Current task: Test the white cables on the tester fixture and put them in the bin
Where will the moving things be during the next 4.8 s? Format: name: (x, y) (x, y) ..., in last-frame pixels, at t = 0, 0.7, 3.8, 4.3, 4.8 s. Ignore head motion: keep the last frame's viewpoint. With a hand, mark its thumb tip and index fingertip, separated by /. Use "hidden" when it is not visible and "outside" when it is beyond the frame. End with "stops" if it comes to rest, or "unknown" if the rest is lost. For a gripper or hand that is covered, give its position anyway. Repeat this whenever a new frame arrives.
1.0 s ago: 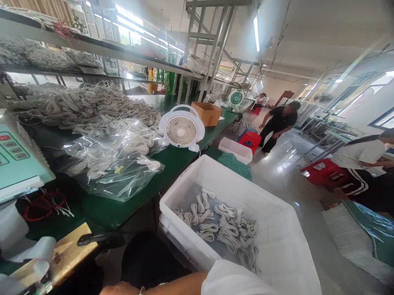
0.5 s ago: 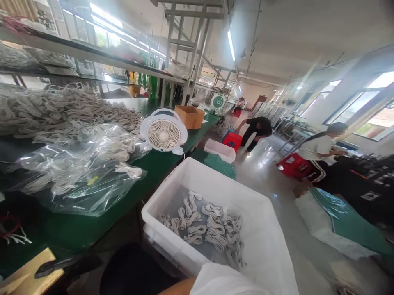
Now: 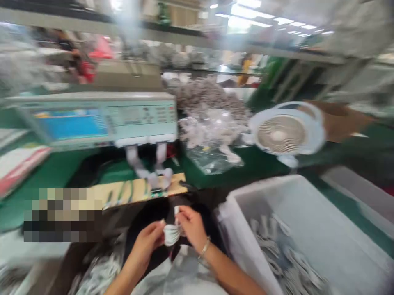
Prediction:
coiled white cable: (171, 234) (162, 213) hidden hidden hidden
coiled white cable: hidden hidden hidden (228, 212) (171, 221)
coiled white cable: hidden hidden hidden (234, 240) (183, 244)
left hand: (168, 222)/(169, 226) (152, 202)/(152, 206) (175, 215)/(177, 213) (148, 211)/(158, 208) (165, 241)/(167, 209)
right hand: (177, 216)/(173, 213) (163, 197)/(162, 197) unknown

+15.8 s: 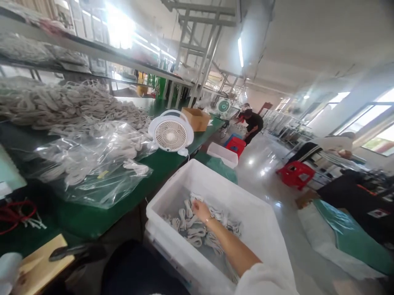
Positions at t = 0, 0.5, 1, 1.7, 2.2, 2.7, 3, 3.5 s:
coiled white cable: hidden hidden (183, 201) outside outside outside outside outside

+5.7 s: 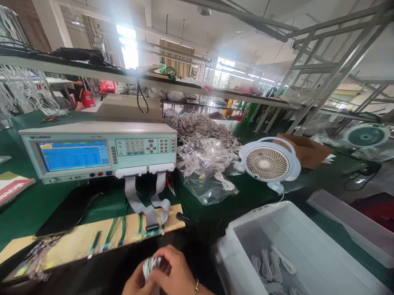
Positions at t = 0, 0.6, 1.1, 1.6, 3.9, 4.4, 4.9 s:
coiled white cable: (151, 270) (164, 275) (163, 259) (159, 258) hidden hidden hidden
coiled white cable: hidden hidden hidden hidden hidden outside (266, 260)
left hand: (160, 269)/(157, 259) (161, 256)/(160, 255) (156, 243)/(157, 245) (153, 237)/(151, 245) unknown
right hand: (154, 273)/(155, 254) (163, 252)/(163, 258) (163, 238)/(159, 239) (161, 235)/(158, 239) unknown

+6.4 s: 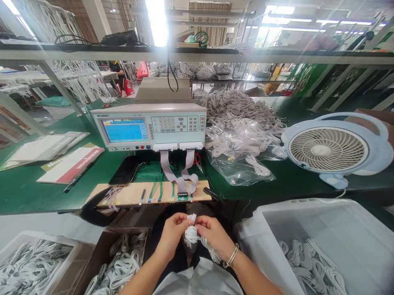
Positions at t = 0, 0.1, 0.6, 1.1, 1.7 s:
coiled white cable: (191, 234) (189, 230) (192, 223) (191, 218) (190, 218)
coiled white cable: (212, 251) (209, 247) (208, 234) (201, 231) (211, 239)
left hand: (192, 220)/(190, 221) (189, 215)/(188, 216) (188, 208)/(188, 212) (184, 207)/(183, 211) (183, 205)/(182, 210)
right hand: (194, 226)/(191, 223) (193, 222)/(190, 222) (193, 209)/(192, 211) (192, 203)/(191, 205) (197, 212)/(193, 214)

